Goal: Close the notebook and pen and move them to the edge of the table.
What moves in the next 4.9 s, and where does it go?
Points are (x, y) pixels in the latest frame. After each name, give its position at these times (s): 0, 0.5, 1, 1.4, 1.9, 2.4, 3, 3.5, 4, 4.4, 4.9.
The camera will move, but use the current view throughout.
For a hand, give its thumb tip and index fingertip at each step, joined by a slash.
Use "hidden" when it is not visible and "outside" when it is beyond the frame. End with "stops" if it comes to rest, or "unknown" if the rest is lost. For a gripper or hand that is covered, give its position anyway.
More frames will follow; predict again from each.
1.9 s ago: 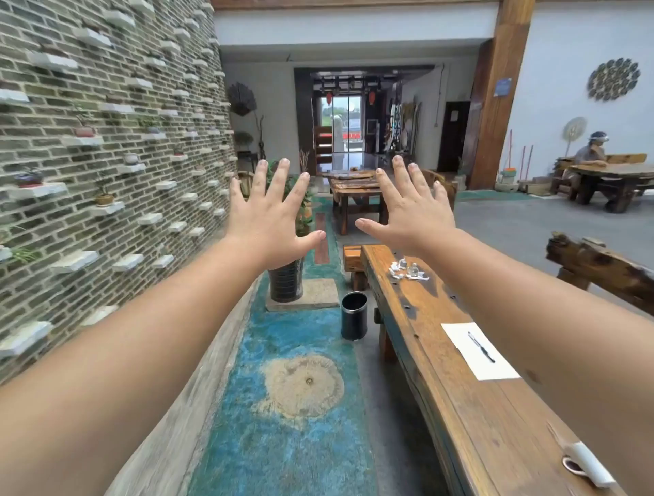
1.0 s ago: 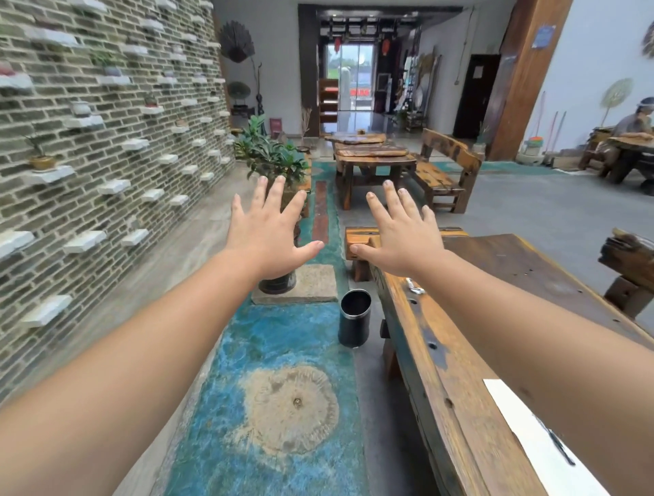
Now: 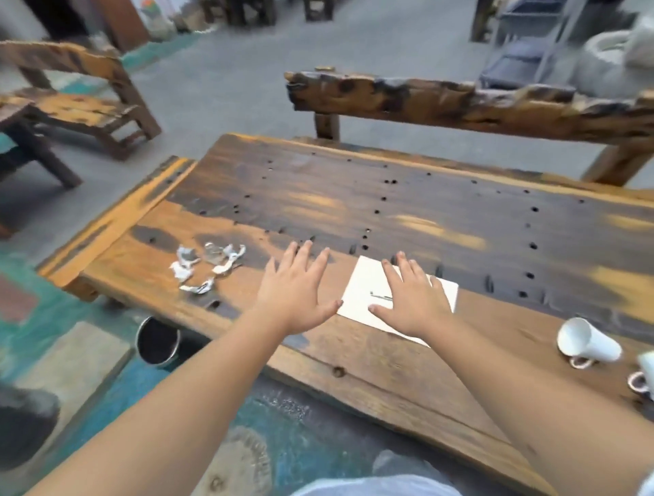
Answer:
blue and white notebook: (393, 299) (393, 299) (398, 303) (399, 303) (403, 301) (401, 302) (408, 308) (395, 316) (441, 371) outside outside
black and clear pen: (384, 297) (384, 297) (393, 296) (397, 292) (400, 297) (397, 292) hidden hidden hidden hidden hidden
left hand: (342, 296)/(325, 245) (369, 288)/(360, 268) (354, 287)/(350, 295) (356, 294)/(352, 297) (357, 291)/(353, 293) (366, 281)/(368, 279) (396, 300)/(387, 291) (381, 310)/(386, 309) (418, 355)/(422, 356) outside outside
right hand: (368, 304)/(385, 258) (407, 312)/(423, 289) (403, 317)/(403, 299) (395, 305)/(396, 302) (416, 310)/(443, 309) (436, 326)/(447, 324) (427, 311)/(425, 318) (402, 322)/(405, 322) (441, 394)/(444, 384) outside outside

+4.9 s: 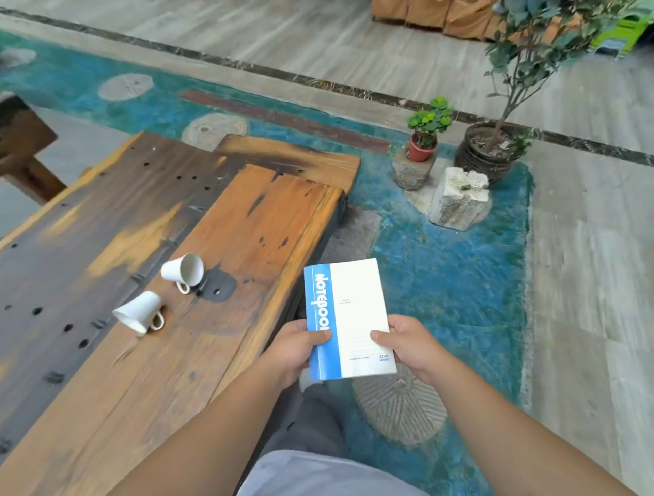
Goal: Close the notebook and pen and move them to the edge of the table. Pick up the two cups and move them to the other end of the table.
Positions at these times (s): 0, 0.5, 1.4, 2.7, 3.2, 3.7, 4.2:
blue and white notebook: (349, 320) (329, 216) (298, 194) (285, 194) stops
white ceramic cup: (140, 312) (140, 312) (140, 312) (140, 312) (143, 309) (149, 301) (185, 289)
white ceramic cup: (184, 271) (184, 271) (184, 271) (184, 271) (181, 271) (185, 265) (207, 256)
left hand: (330, 332)/(333, 330) (316, 227)/(317, 228) (301, 207)/(285, 208) (193, 291)/(155, 308) (152, 325)/(106, 303) (161, 303)/(129, 294) (203, 277)/(161, 284)
right hand: (370, 338)/(366, 332) (350, 226)/(345, 225) (312, 191)/(316, 189) (221, 258)/(201, 231) (183, 291)/(178, 250) (185, 273)/(173, 248) (209, 266)/(188, 246)

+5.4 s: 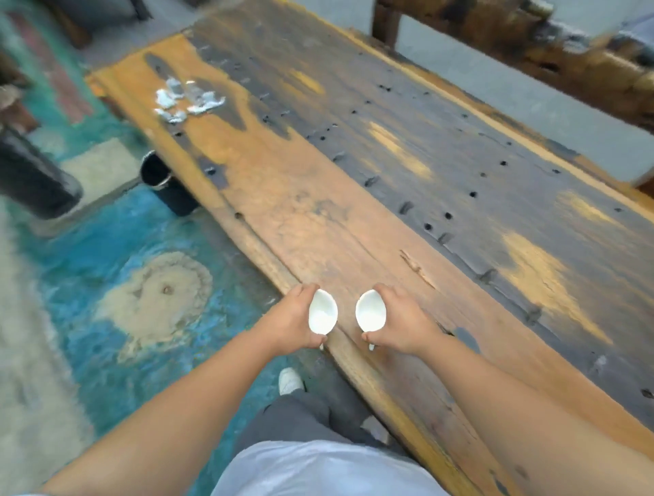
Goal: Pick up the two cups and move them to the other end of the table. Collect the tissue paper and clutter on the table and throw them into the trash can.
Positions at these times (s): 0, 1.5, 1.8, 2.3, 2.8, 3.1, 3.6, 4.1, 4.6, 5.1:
white ceramic cup: (322, 312) outside outside (66, 69) (112, 61) (125, 63) (134, 66) (124, 53) stops
white ceramic cup: (371, 312) (38, 137) (32, 104) (85, 69) (127, 67) (137, 73) (139, 71) (130, 58) stops
left hand: (326, 339)/(317, 289) outside outside (47, 70)/(60, 51) (93, 58)/(114, 41) (104, 58)/(129, 45) (110, 58)/(139, 49) (105, 43)/(132, 31) (88, 27)/(122, 25) (125, 65)/(158, 61)
right hand: (364, 339)/(373, 292) (24, 144)/(23, 120) (11, 109)/(24, 87) (56, 67)/(88, 53) (100, 59)/(135, 54) (112, 63)/(145, 60) (115, 62)/(147, 57) (104, 44)/(141, 42) (94, 42)/(127, 46) (135, 82)/(161, 90)

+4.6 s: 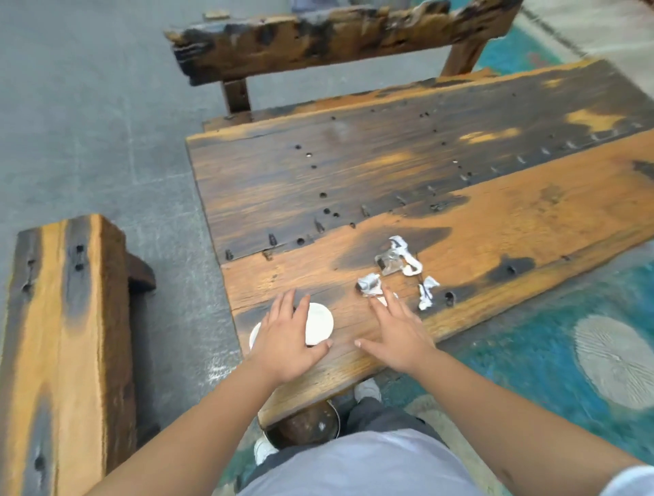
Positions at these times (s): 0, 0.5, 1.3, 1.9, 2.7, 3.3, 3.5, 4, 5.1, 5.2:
crumpled tissues and small glass bottle: (377, 278) (377, 278) (389, 282) (389, 261) (390, 264) (392, 261) (390, 272) (374, 276) (345, 421) (329, 450)
twisted tissues and black sticks: (414, 269) (414, 269) (414, 259) (428, 243) (366, 244) (351, 255) (346, 259) (345, 238) (350, 363) (334, 391)
left hand: (331, 337)/(307, 293) (403, 304)/(375, 270) (386, 295)/(374, 281) (392, 269)/(383, 254) (396, 271)/(382, 252) (398, 265)/(382, 254) (395, 278)/(379, 265) (383, 285)/(370, 266) (355, 411)/(339, 422) (343, 441)/(321, 454)
right hand: (354, 339)/(369, 292) (418, 305)/(429, 278) (424, 281)/(415, 270) (427, 259)/(428, 252) (376, 251)/(359, 236) (358, 254)/(340, 252) (354, 254)/(347, 258) (355, 236)/(347, 235) (355, 357)/(363, 361) (342, 384)/(347, 390)

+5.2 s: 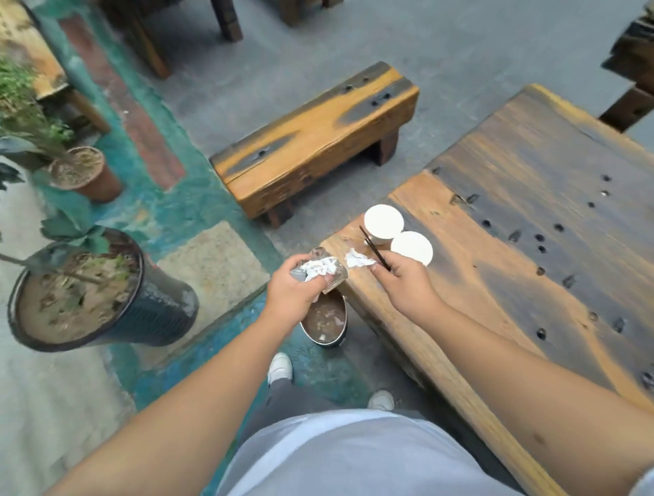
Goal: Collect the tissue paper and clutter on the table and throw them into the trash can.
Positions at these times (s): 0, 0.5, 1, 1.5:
crumpled tissues and small glass bottle: (320, 270) (262, 271) (304, 306) (312, 313)
twisted tissues and black sticks: (364, 256) (299, 277) (316, 324) (323, 309)
left hand: (329, 279)/(316, 262) (268, 277)/(259, 265) (309, 306)/(303, 307) (317, 313)/(313, 316)
right hand: (371, 266)/(368, 270) (300, 286)/(297, 289) (319, 315)/(317, 316) (331, 306)/(325, 313)

